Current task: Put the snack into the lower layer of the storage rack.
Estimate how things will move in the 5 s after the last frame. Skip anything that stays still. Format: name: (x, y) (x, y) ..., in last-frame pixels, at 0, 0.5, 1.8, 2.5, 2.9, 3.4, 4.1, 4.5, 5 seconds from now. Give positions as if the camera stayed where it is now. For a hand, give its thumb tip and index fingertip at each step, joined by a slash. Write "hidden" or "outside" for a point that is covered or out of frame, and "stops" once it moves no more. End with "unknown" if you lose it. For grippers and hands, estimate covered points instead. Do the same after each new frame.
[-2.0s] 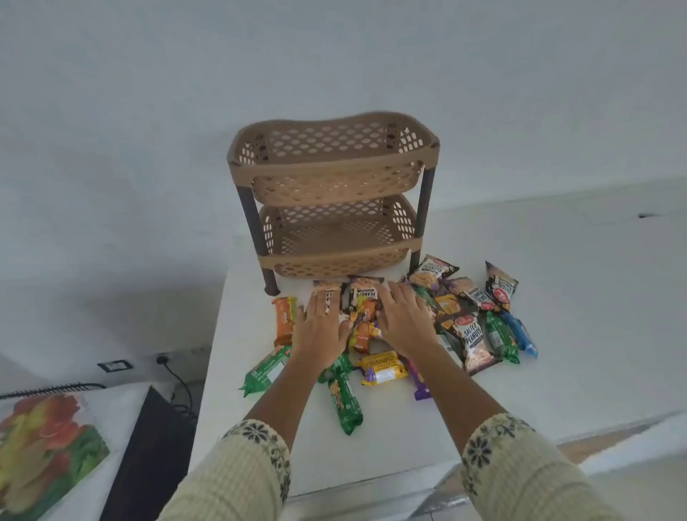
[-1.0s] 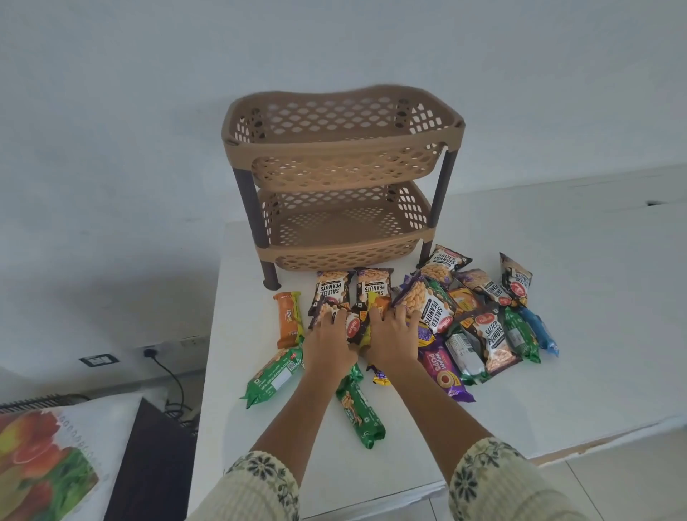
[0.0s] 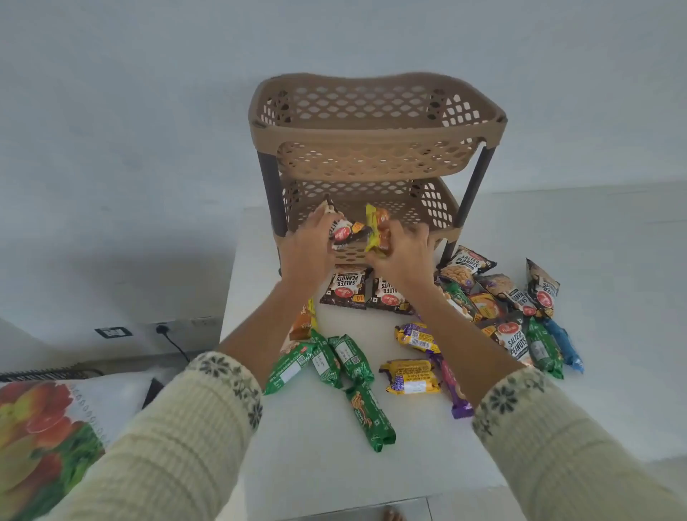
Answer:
salted peanuts packet: (341, 229) (340, 228) (315, 209) stops
orange and yellow biscuit pack: (377, 230) (360, 226) (341, 206) stops
salted peanuts packet: (346, 287) (346, 287) (346, 287) (346, 287) (352, 285) (354, 275) (373, 161) (359, 77) (325, 99)
salted peanuts packet: (389, 294) (389, 294) (389, 294) (390, 286) (391, 281) (387, 278) (425, 167) (408, 82) (368, 109)
left hand: (325, 243)/(335, 216) (325, 229)/(334, 201) (317, 227)/(317, 214) (353, 304)/(358, 284) (346, 311)/(353, 281) (345, 288)/(353, 264) (378, 181)/(374, 151) (356, 84)/(359, 56) (323, 83)/(309, 94)
right hand: (370, 252)/(386, 231) (362, 233)/(359, 220) (326, 233)/(336, 212) (379, 264)/(374, 240) (381, 306)/(382, 276) (395, 290)/(384, 265) (425, 169)/(427, 149) (416, 84)/(412, 62) (375, 99)/(369, 93)

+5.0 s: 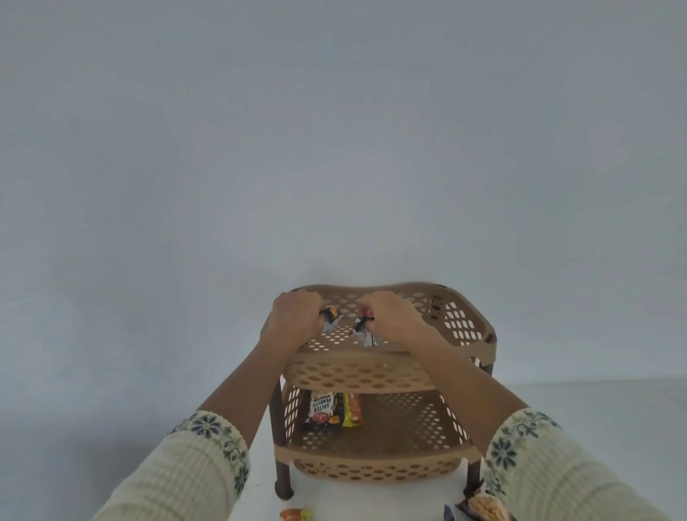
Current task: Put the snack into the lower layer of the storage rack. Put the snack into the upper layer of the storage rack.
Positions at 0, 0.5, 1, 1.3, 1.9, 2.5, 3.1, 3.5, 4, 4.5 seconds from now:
salted peanuts packet: (327, 317) (327, 338) (318, 318) (326, 328) (322, 329) stops
salted peanuts packet: (365, 325) (355, 339) (351, 320) (351, 329) stops
salted peanuts packet: outside outside outside outside outside outside outside outside outside (522, 507)
salted peanuts packet: outside outside outside outside outside outside outside outside outside (564, 494)
left hand: (324, 308)/(314, 315) (312, 346)/(310, 344) (314, 344)/(315, 319) (311, 337)/(316, 313) (386, 317)/(367, 282) (536, 471)/(545, 434) outside outside outside outside/(516, 484)
right hand: (369, 320)/(364, 314) (362, 340)/(356, 332) (356, 356)/(343, 326) (372, 347)/(345, 323) (399, 322)/(395, 288) (572, 474)/(552, 431) outside outside outside outside/(580, 491)

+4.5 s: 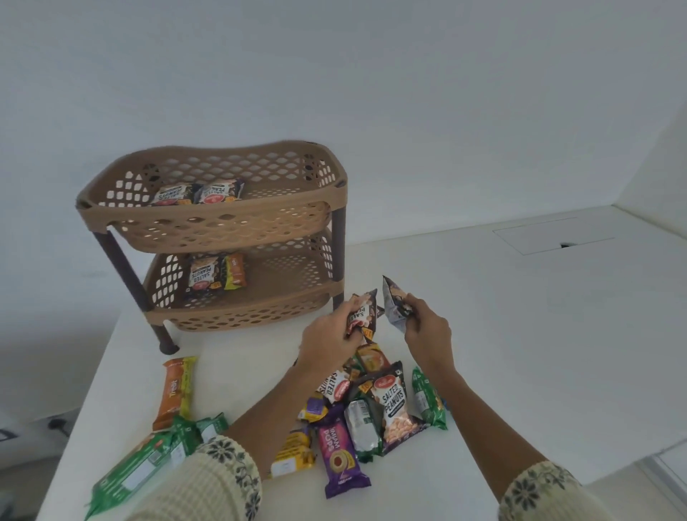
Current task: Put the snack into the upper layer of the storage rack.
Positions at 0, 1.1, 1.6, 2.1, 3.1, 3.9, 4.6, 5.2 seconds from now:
salted peanuts packet: (363, 316) (261, 277) (265, 291) (270, 279) (254, 264) (257, 269) stops
salted peanuts packet: (395, 302) (277, 277) (280, 285) (294, 271) (282, 261) stops
green biscuit pack: (428, 399) (428, 399) (428, 399) (428, 399) (428, 399) (428, 399) (425, 376) (426, 376)
left hand: (357, 327)/(357, 300) (255, 281)/(248, 267) (257, 293)/(259, 286) (264, 297)/(272, 279) (270, 274)/(266, 248) (411, 393)/(414, 368) (421, 387)/(423, 381) (426, 390)/(427, 354)
right hand: (414, 320)/(404, 297) (284, 272)/(281, 264) (290, 286)/(292, 293) (289, 287)/(296, 291) (299, 278)/(282, 260) (446, 383)/(430, 367) (445, 403)/(440, 382) (433, 396)/(430, 376)

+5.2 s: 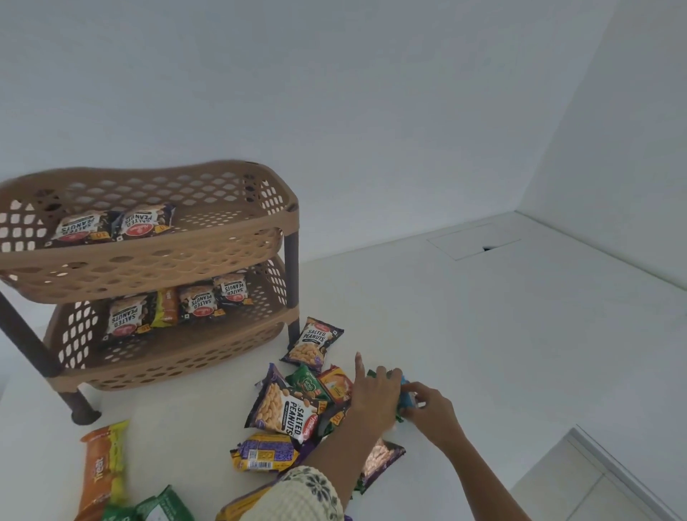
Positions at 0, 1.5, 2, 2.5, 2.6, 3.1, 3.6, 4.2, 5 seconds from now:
green biscuit pack: (393, 393) (182, 191) (201, 216) (188, 216) stops
light blue biscuit pack: (407, 396) (214, 172) (213, 213) stops
salted peanuts packet: (283, 408) (283, 408) (283, 408) (283, 408) (283, 408) (283, 408) (294, 403) (268, 386) (146, 323)
salted peanuts packet: (378, 458) (378, 458) (378, 458) (378, 458) (378, 458) (378, 458) (369, 437) (333, 385) (173, 309)
left hand: (395, 408)/(391, 370) (192, 211)/(182, 169) (204, 230)/(194, 208) (221, 185)/(218, 161) (239, 181)/(241, 158) (316, 371)/(301, 341) (320, 430)/(282, 387) (277, 410)/(259, 386) (122, 344)/(121, 289)
right hand: (402, 412)/(396, 393) (217, 190)/(205, 173) (222, 223)/(207, 212) (233, 193)/(219, 188) (248, 194)/(227, 182) (324, 332)/(330, 326) (345, 448)/(357, 423) (331, 382)/(337, 372) (176, 307)/(186, 292)

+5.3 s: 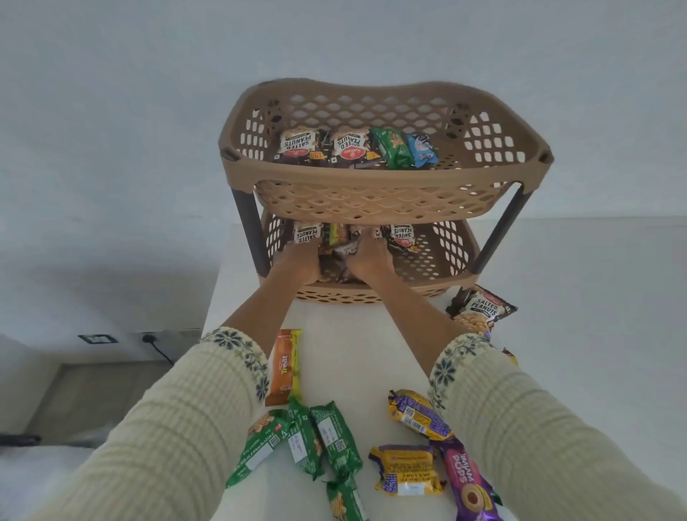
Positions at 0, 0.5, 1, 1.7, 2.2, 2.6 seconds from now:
salted peanuts packet: (327, 255) (323, 267) (307, 265) stops
salted peanuts packet: (481, 309) (481, 309) (481, 309) (491, 307) (489, 307) (518, 294)
orange and red snack packet: (504, 372) (504, 372) (504, 372) (509, 384) (533, 378) (561, 347)
left hand: (310, 269)/(318, 239) (307, 264)/(304, 261) (365, 272)/(376, 252) (503, 336)/(499, 315) (499, 339)/(493, 304) (527, 323)/(527, 280)
right hand: (346, 261)/(362, 238) (343, 273)/(346, 273) (405, 287)/(390, 278) (505, 381)/(496, 356) (522, 374)/(526, 350) (566, 336)/(566, 320)

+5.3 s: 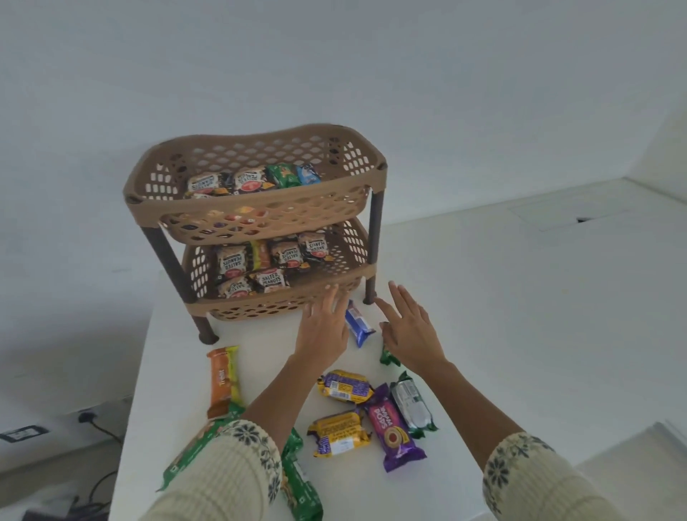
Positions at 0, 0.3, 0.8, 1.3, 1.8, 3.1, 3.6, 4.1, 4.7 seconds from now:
blue and white biscuit pack: (357, 322) (360, 322) (362, 325) (317, 276) (306, 267) (297, 279) stops
green biscuit pack: (389, 352) (393, 341) (391, 339) (340, 271) (319, 259) (320, 272) stops
yellow and purple biscuit pack: (345, 387) (345, 387) (345, 387) (345, 387) (345, 387) (345, 387) (347, 383) (339, 282) (284, 123)
green and white biscuit pack: (412, 405) (412, 405) (412, 405) (412, 405) (412, 405) (412, 405) (414, 411) (384, 300) (327, 130)
left hand: (345, 322)/(345, 288) (368, 338)/(359, 303) (372, 341)/(367, 320) (323, 294)/(311, 258) (305, 280)/(301, 258) (351, 364)/(346, 343) (356, 395)/(343, 371) (358, 282)/(336, 282) (299, 104)/(264, 94)
right hand: (384, 327)/(380, 301) (381, 342)/(388, 324) (384, 345)/(383, 323) (336, 285)/(331, 256) (319, 266)/(318, 245) (357, 337)/(361, 303) (386, 394)/(391, 369) (361, 284)/(381, 262) (303, 111)/(329, 87)

